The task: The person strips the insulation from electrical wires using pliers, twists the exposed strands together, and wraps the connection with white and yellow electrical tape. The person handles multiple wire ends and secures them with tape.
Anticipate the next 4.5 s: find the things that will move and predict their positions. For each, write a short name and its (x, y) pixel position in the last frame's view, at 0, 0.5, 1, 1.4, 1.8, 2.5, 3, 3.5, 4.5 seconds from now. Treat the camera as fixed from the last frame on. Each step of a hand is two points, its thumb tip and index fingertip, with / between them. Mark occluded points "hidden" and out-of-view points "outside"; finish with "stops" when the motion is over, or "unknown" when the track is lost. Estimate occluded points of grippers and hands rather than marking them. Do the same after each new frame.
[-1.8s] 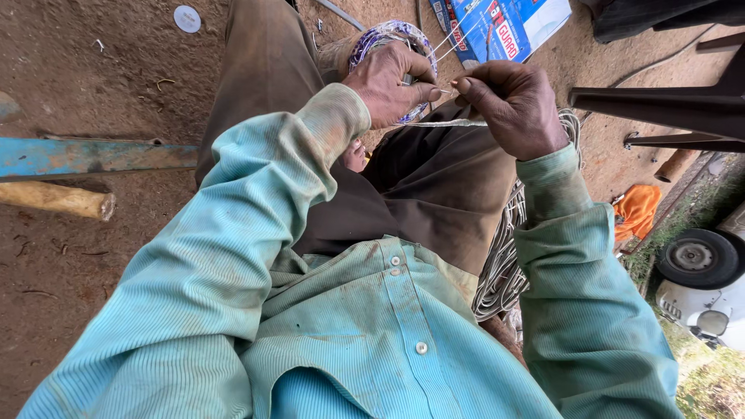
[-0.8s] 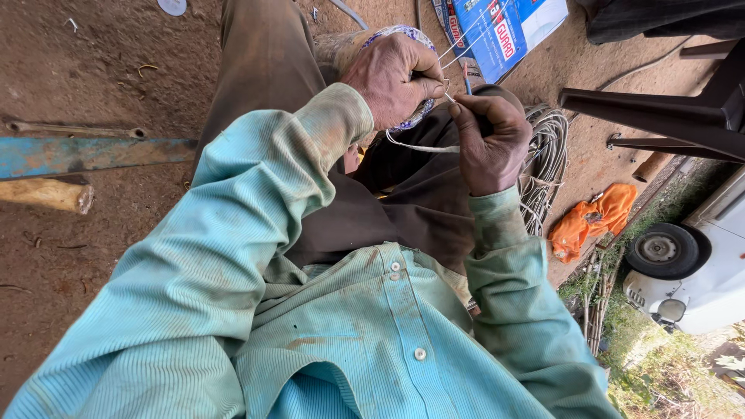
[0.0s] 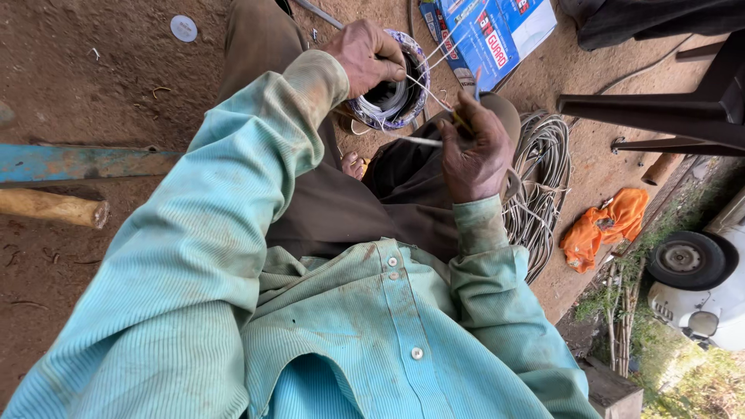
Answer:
white electrical tape roll: hidden hidden hidden outside outside (419, 182) (408, 180) (418, 94) (435, 108)
grey cable with yellow, blue and white wire ends: (461, 126) (461, 122) (435, 126) (437, 112) (465, 109) (503, 136) (503, 136) (468, 118) (455, 111)
thin white motor lead wire: (424, 90) (420, 85) (403, 73) (395, 54) (407, 47) (438, 72) (438, 72) (411, 67) (411, 64)
left hand: (401, 75)/(404, 71) (402, 74)/(404, 69) (383, 58)/(388, 25) outside outside (413, 203)/(411, 186) (393, 196)/(400, 174) (410, 112)/(413, 99) (432, 113)/(432, 110)
right hand: (443, 122)/(458, 96) (443, 105)/(447, 94) (432, 94)/(437, 87) (437, 85)/(439, 82) (451, 97)/(468, 76) (414, 189)/(428, 162) (438, 165)/(432, 162) (448, 119)/(456, 87) (448, 113)/(451, 98)

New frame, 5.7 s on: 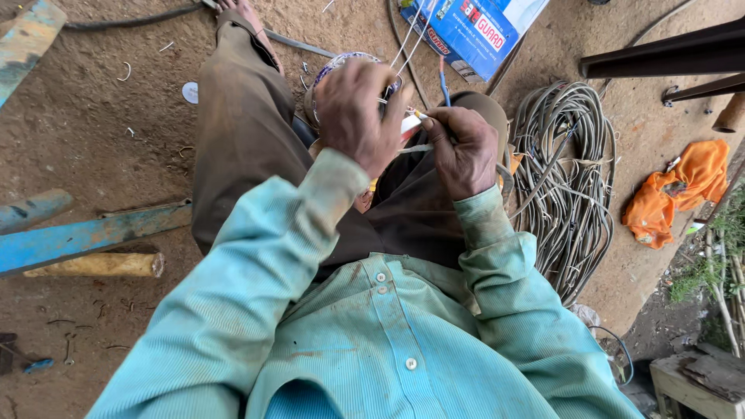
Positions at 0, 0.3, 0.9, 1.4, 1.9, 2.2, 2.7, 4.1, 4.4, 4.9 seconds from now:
white electrical tape roll: (409, 125) (420, 90) (418, 129) (421, 82) (405, 129) (408, 88) (407, 129) (405, 123) (407, 128) (401, 85)
grey cable with yellow, blue and white wire ends: (426, 126) (433, 135) (437, 123) (426, 144) (422, 146) (427, 147) (421, 147) (424, 122) (410, 144) (430, 145)
thin white motor lead wire: (383, 101) (349, 92) (355, 94) (340, 98) (338, 99) (336, 100) hidden (334, 104) (329, 110) (329, 102)
left hand: (412, 85)/(393, 85) (436, 126)/(425, 92) (425, 130)/(415, 138) (437, 111)/(434, 82) (397, 75)/(385, 89) (422, 112)/(425, 81) (403, 76)/(388, 90) (429, 89)/(418, 110) (419, 85)/(398, 98) (417, 96)/(424, 88)
right hand: (429, 121)/(431, 114) (427, 125)/(427, 115) (429, 119)/(424, 113) (422, 124)/(425, 117) (421, 118)/(427, 114) (426, 117)/(423, 110) (422, 117)/(423, 116) (414, 113)/(420, 109) (410, 110)/(413, 79) (424, 89)/(417, 88)

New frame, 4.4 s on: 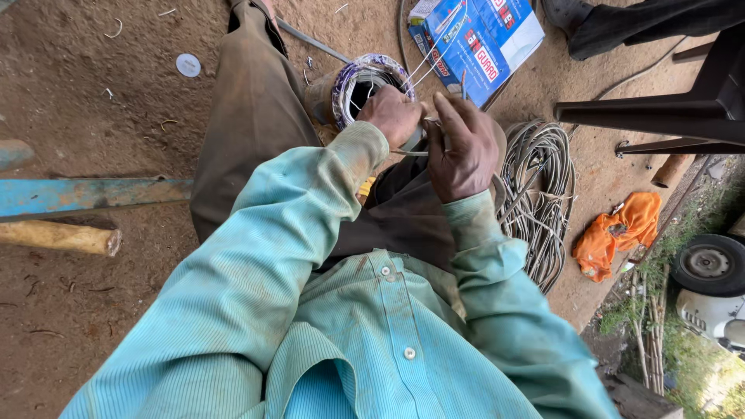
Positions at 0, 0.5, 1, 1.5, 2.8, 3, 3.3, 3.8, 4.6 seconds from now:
white electrical tape roll: (413, 137) (423, 96) (417, 112) (421, 61) (414, 101) (407, 91) (418, 71) (410, 76) (398, 86)
grey cable with yellow, blue and white wire ends: (428, 149) (441, 154) (434, 142) (442, 140) (434, 139) (440, 138) (444, 107) (429, 151) (434, 168)
thin white motor lead wire: (359, 106) (358, 99) (357, 93) hidden hidden hidden hidden (389, 95) hidden
left hand: (431, 99)/(408, 108) (437, 108)/(442, 102) (429, 86)/(416, 104) (447, 79)/(439, 63) (413, 63)/(409, 78) (430, 86)/(432, 91) (448, 71)/(436, 85) (368, 107)/(375, 82) (411, 111)/(400, 78)
right hand: (428, 119)/(436, 92) (440, 104)/(432, 102) (427, 92)/(434, 85) (434, 106)/(432, 96) (425, 88)/(428, 92) (425, 78)/(422, 85) (425, 89)/(433, 86) (422, 100)/(426, 106) (416, 105)/(405, 105)

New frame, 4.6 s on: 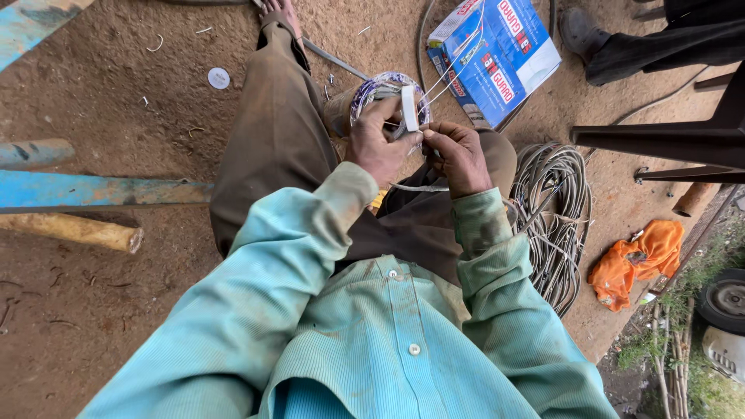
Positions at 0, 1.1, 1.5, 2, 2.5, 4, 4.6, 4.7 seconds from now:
white electrical tape roll: (409, 108) (401, 139) (400, 139) (400, 104) (401, 140) (395, 86) (380, 81) (398, 119)
grey cable with yellow, blue and white wire ends: (440, 186) (422, 186) (426, 178) (422, 177) (430, 173) (426, 179) (425, 164) (437, 166)
thin white motor lead wire: hidden (405, 107) (403, 110) (416, 119) (410, 106) (421, 114) (411, 108) (423, 115)
left hand: (420, 132)/(411, 101) (419, 103)/(425, 122) (416, 123)/(405, 135) (415, 106)/(416, 117) (418, 114)/(414, 139) (418, 98)/(405, 100) (400, 95)/(393, 95) (407, 138)/(408, 121)
right hand: (424, 127)/(415, 126) (412, 112)/(415, 108) (412, 117)/(412, 119) (403, 116)/(409, 114) (410, 103)/(406, 110) (405, 115)/(406, 97) (428, 101)/(429, 98) (442, 114)/(452, 93)

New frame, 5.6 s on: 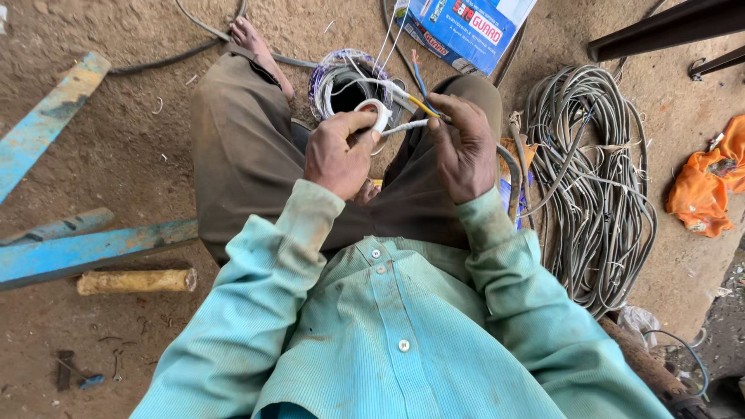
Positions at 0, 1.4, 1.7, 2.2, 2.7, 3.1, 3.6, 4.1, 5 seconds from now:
white electrical tape roll: (372, 116) (411, 87) (400, 73) (398, 123) (398, 99) (399, 78) (366, 111) (396, 121) (400, 117)
grey cable with yellow, blue and white wire ends: (433, 118) (423, 124) (410, 127) (417, 129) (409, 123) (412, 125) (413, 129) (408, 130) (421, 120)
thin white motor lead wire: (365, 80) (349, 71) (352, 81) (357, 97) (366, 96) (373, 96) (382, 95) (388, 96) (399, 99)
left hand: (379, 133)/(378, 117) (410, 114)/(415, 80) (415, 94)/(405, 96) (415, 138)/(402, 130) (403, 85)/(389, 101) (418, 106)/(408, 84) (393, 105)/(376, 109) (408, 83)/(389, 92) (400, 83)/(387, 94)
right hand: (435, 121)/(436, 100) (414, 109)/(412, 104) (407, 109)/(418, 107) (414, 110)/(410, 104) (407, 106)/(411, 89) (410, 106)/(404, 95) (408, 109)/(411, 107) (404, 104)/(407, 97) (404, 111)/(412, 85)

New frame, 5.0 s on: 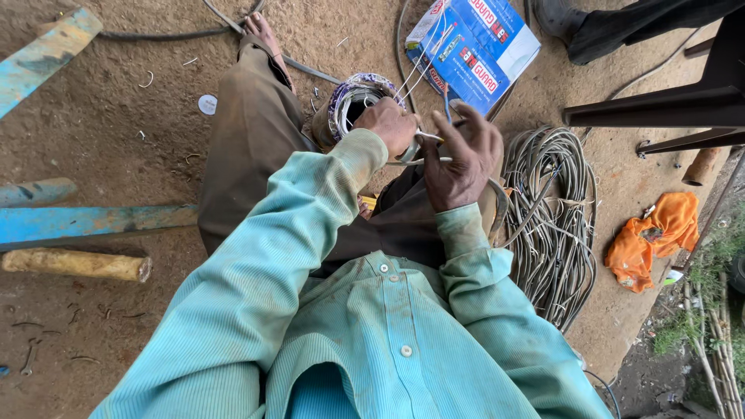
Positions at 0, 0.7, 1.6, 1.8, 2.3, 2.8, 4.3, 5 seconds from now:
white electrical tape roll: (410, 147) (415, 100) (410, 105) (407, 102) (398, 91) (407, 109) hidden (402, 131)
grey cable with yellow, blue and white wire ends: (440, 157) (421, 163) (422, 160) (414, 155) (428, 157) (426, 152) (416, 152) (414, 155)
left hand: (417, 116)/(400, 123) (424, 122)/(417, 113) (425, 117)/(414, 127) (413, 110)/(401, 125) (416, 108)/(415, 97) (408, 87)/(400, 94) (421, 95)/(407, 111) (421, 98)/(407, 111)
right hand: (425, 145)/(439, 125) (419, 145)/(423, 134) (418, 130)/(424, 125) (416, 129)/(422, 117) (422, 119)/(414, 117) (414, 112)/(417, 111) stops

